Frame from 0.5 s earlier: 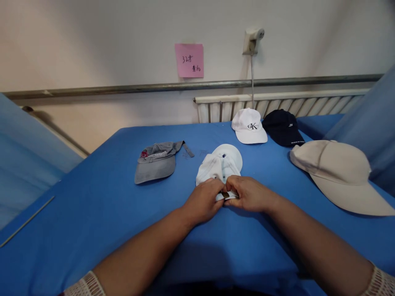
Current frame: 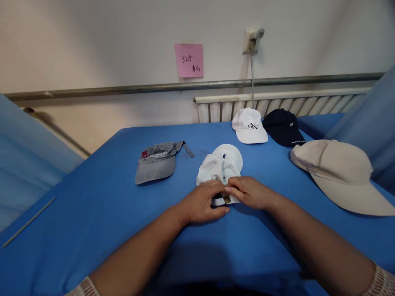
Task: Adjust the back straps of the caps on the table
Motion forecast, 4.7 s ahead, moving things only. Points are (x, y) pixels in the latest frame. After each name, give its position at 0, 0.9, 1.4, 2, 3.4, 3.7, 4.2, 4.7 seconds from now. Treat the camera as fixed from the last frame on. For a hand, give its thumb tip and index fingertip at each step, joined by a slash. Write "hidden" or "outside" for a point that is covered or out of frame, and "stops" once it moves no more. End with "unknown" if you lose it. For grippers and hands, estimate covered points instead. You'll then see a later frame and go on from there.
pale blue Polo cap: (219, 168) (222, 173) (223, 175) (222, 170) (219, 178) (219, 178) (219, 185) (222, 187)
left hand: (227, 209)/(230, 198) (212, 186)/(214, 184) (220, 196)/(218, 187) (211, 177)/(209, 180) (202, 167)/(200, 168) (201, 167)/(199, 169) (199, 165)/(197, 167) (211, 179)/(213, 163)
right hand: (226, 191)/(232, 196) (227, 197)/(232, 197) (233, 173)/(237, 171) (244, 163)/(245, 165) (232, 192)/(236, 199) (233, 175)/(239, 177) (238, 178)/(245, 189) (231, 181)/(234, 189)

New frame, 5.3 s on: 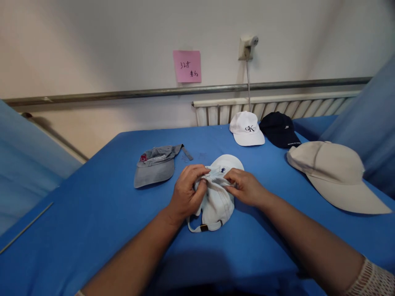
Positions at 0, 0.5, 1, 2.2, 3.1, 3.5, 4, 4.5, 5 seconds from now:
pale blue Polo cap: (218, 190) (217, 203) (218, 199) (210, 214) (218, 213) (222, 219) (223, 219) (220, 223) (222, 224)
left hand: (204, 181)/(211, 173) (200, 175)/(207, 169) (198, 172)/(203, 167) (195, 165)/(196, 168) (206, 175)/(207, 178) (208, 193)/(216, 186) (209, 193)/(209, 195) (192, 170)/(191, 172) (201, 176)/(198, 182)
right hand: (226, 187)/(225, 185) (231, 190)/(235, 196) (230, 180)/(231, 184) (232, 181)/(232, 181) (232, 182)/(235, 184) (230, 187)/(233, 188) (228, 188)/(230, 188) (228, 182)/(230, 189) (226, 184)/(229, 188)

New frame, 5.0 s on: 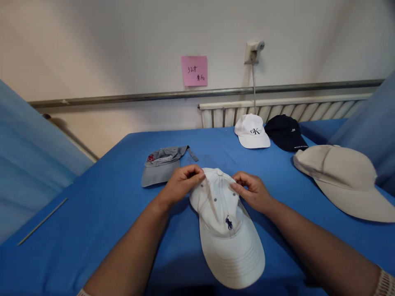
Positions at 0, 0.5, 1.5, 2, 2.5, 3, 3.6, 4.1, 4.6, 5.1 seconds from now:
pale blue Polo cap: (226, 224) (226, 223) (219, 211) (201, 214) (200, 214) (201, 213) (200, 213) (203, 210) (208, 205) (207, 207)
left hand: (206, 176)/(203, 182) (213, 184)/(210, 171) (201, 169)/(199, 167) (204, 173)/(201, 170) (206, 174)/(203, 170) (201, 170)/(198, 167) (204, 172)/(200, 170) (203, 171)/(200, 170) (205, 173)/(202, 172) (203, 175)/(204, 172)
right hand: (231, 185)/(234, 189) (231, 185)/(232, 188) (235, 178)/(238, 178) (232, 180)/(233, 180) (222, 182)/(227, 173) (223, 193)/(225, 181) (226, 191)/(234, 190) (242, 179)/(246, 179) (238, 176)/(241, 178) (235, 176)/(235, 179)

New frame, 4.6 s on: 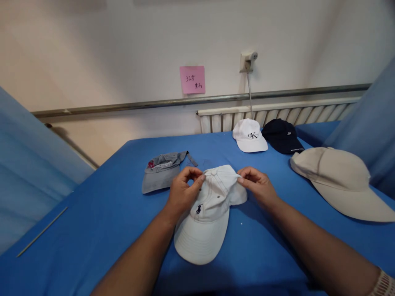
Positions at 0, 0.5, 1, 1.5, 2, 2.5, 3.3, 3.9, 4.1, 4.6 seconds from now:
pale blue Polo cap: (209, 210) (208, 212) (209, 215) (208, 208) (211, 205) (217, 203) (230, 199) (260, 178) (281, 168) (279, 171)
left hand: (205, 178)/(202, 177) (203, 180)/(204, 177) (202, 200)/(204, 198) (197, 182)/(194, 180) (204, 181)/(201, 179) (206, 178)/(202, 180) (213, 180)/(210, 182) (216, 185)/(214, 187) (218, 187)/(216, 190) (218, 190)/(216, 192)
right hand: (238, 181)/(240, 182) (234, 181)/(235, 184) (233, 184)/(234, 187) (238, 178)/(239, 183) (237, 179)/(239, 184) (243, 172)/(243, 176) (267, 247)/(257, 242) (293, 197)/(293, 197) (307, 193)/(309, 190) (306, 195)/(308, 190)

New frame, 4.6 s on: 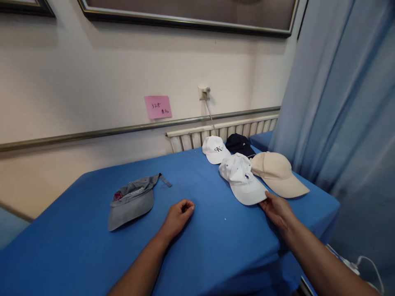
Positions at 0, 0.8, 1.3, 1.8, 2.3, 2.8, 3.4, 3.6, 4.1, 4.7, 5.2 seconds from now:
gray cap with red patch: (132, 201) (132, 201) (131, 204) (142, 200) (187, 194) (173, 197) (181, 197) (182, 195) (182, 193) (184, 187) (184, 184)
left hand: (194, 207)/(194, 210) (180, 204)/(182, 201) (158, 208)/(144, 197) (154, 204)/(160, 204) (180, 205)/(184, 210) (185, 212)/(186, 199) (177, 215)/(183, 215) (175, 212)/(182, 212) (173, 203)/(175, 197) (175, 204)/(180, 200) (186, 206)/(189, 201)
right hand: (263, 192)/(263, 188) (236, 218)/(240, 206) (195, 205)/(195, 204) (195, 201)/(196, 202) (216, 179)/(216, 175) (194, 202)/(194, 203) (210, 186)/(209, 183) (207, 192)/(203, 189) (204, 198)/(199, 195) (203, 204)/(194, 203) (201, 193)/(200, 193)

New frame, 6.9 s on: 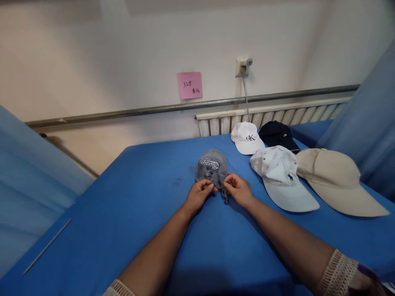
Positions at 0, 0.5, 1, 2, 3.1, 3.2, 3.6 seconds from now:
right hand: (223, 184)/(226, 184) (230, 203)/(221, 201) (226, 199)/(223, 199) (221, 194)/(218, 191) (223, 189)/(221, 185) stops

